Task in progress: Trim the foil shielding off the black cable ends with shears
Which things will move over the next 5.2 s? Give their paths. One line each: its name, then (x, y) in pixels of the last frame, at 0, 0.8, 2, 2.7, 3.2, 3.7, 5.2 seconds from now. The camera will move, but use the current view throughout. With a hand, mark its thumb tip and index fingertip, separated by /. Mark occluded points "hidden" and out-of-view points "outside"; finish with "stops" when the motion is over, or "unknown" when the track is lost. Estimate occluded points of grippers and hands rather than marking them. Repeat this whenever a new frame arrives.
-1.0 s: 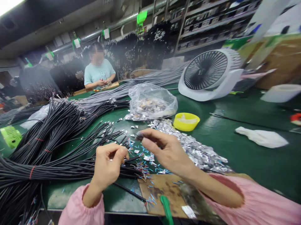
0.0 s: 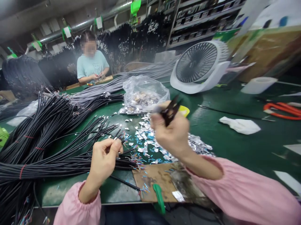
small black shears: (170, 111) (160, 119) (145, 138) (148, 141) (148, 140) (148, 138) (152, 122)
left hand: (124, 139)/(123, 157) (120, 136)/(122, 151) (115, 140)/(115, 144) (113, 142)/(117, 148) (116, 141)/(119, 145) (122, 139)/(124, 151) (122, 141)/(123, 153)
right hand: (146, 119)/(146, 124) (140, 116)/(144, 121) (129, 134)/(123, 135) (128, 136)/(125, 145) (130, 135)/(126, 143) (129, 136)/(130, 137) (135, 120)/(140, 126)

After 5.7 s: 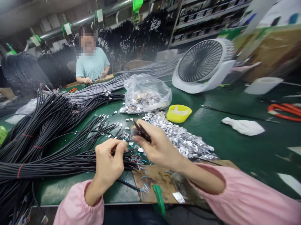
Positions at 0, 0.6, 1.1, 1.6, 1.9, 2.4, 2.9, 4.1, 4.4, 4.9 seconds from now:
small black shears: (142, 133) (146, 130) (152, 123) (145, 126) (153, 127) (150, 135) (150, 137) (151, 139) stops
black cable: (118, 147) (118, 144) (116, 137) (122, 146) (117, 143) (116, 145) (116, 146) stops
right hand: (129, 135)/(135, 138) (130, 132)/(135, 137) (142, 120)/(142, 124) (136, 140)/(144, 144) (134, 135)/(137, 141) (136, 135)/(135, 141) (131, 136)/(129, 132) (133, 136)/(129, 128) (135, 137)/(128, 132) (136, 137)/(129, 130)

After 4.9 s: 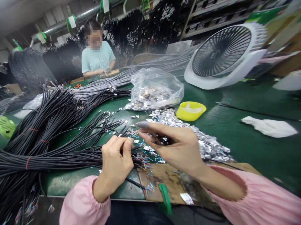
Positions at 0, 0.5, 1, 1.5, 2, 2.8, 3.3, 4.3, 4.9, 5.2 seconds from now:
small black shears: (159, 138) (157, 138) (163, 120) (161, 121) (161, 120) (156, 128) (162, 137) (168, 123) (151, 157) (170, 123)
black cable: hidden hidden (99, 133) (119, 117) (123, 123) (123, 129) (127, 129) (132, 134) (126, 141) (128, 139)
left hand: (128, 140)/(132, 147) (129, 139)/(132, 146) (100, 136)/(101, 134) (118, 121)/(119, 119) (130, 124)/(131, 121) (130, 131)/(129, 132) (125, 132)/(128, 133) (132, 135)/(135, 134) (135, 140)/(134, 152) (139, 137)/(143, 135)
right hand: (143, 134)/(136, 127) (141, 136)/(134, 126) (148, 119)/(137, 117) (143, 118)/(140, 113) (145, 118)/(142, 118) (141, 128)/(135, 121) (142, 130)/(134, 134) (143, 130)/(143, 130) (148, 139)/(136, 143) (159, 119)/(147, 116)

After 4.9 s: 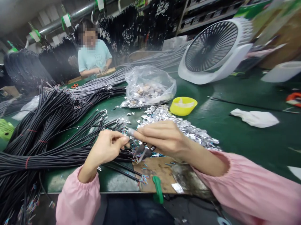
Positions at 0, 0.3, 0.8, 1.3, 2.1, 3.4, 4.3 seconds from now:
small black shears: (142, 151) (160, 118) (149, 131) (147, 118) (151, 128) (150, 135) (149, 135)
left hand: (128, 136)/(128, 148) (132, 133)/(136, 131) (131, 132)/(127, 139) (128, 136)/(125, 140) (125, 135)/(127, 138) (121, 135)/(125, 130) (121, 133)/(125, 146)
right hand: (139, 134)/(129, 139) (150, 115)/(139, 112) (131, 129)/(131, 133) (129, 127)/(137, 135) (135, 131)/(139, 139) (131, 131)/(122, 133) (132, 130)/(125, 133)

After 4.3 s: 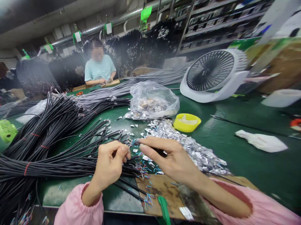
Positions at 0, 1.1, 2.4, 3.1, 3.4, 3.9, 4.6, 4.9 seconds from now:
small black shears: (158, 151) (154, 137) (192, 114) (201, 110) (158, 139) (155, 148) (160, 137) (173, 145)
black cable: (123, 148) (126, 151) (126, 150) (125, 148) (124, 148) (126, 151) (128, 153) (127, 154)
left hand: (127, 146)/(131, 159) (133, 144)/(136, 156) (134, 147)/(136, 154) (131, 144)/(135, 148) (129, 144)/(134, 152) (130, 145)/(135, 152) (133, 147)/(138, 155) (132, 147)/(137, 158)
right hand: (139, 144)/(132, 146) (135, 139)/(143, 140) (186, 116)/(190, 114) (187, 116)/(191, 114) (138, 135)/(142, 140) (143, 139)/(140, 147) (141, 140)/(151, 152) (155, 135)/(153, 144)

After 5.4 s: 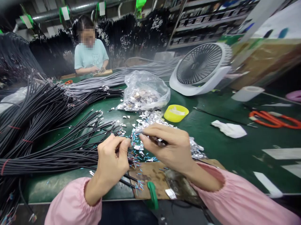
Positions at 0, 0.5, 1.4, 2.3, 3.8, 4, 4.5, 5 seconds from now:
small black shears: (158, 141) (150, 144) (147, 147) (157, 134) (150, 133) (150, 136) (156, 143) (156, 143)
left hand: (125, 139)/(130, 148) (123, 137)/(128, 138) (127, 137)/(131, 129) (127, 138)/(132, 141) (130, 144)/(136, 143) (126, 143)/(128, 150) (124, 146)/(132, 151) (125, 146)/(133, 151)
right hand: (141, 135)/(139, 140) (139, 133)/(139, 152) (134, 140)/(135, 151) (139, 132)/(137, 136) (137, 134)/(136, 141) (140, 132)/(132, 129) (139, 139)/(131, 142) (139, 139)/(131, 144)

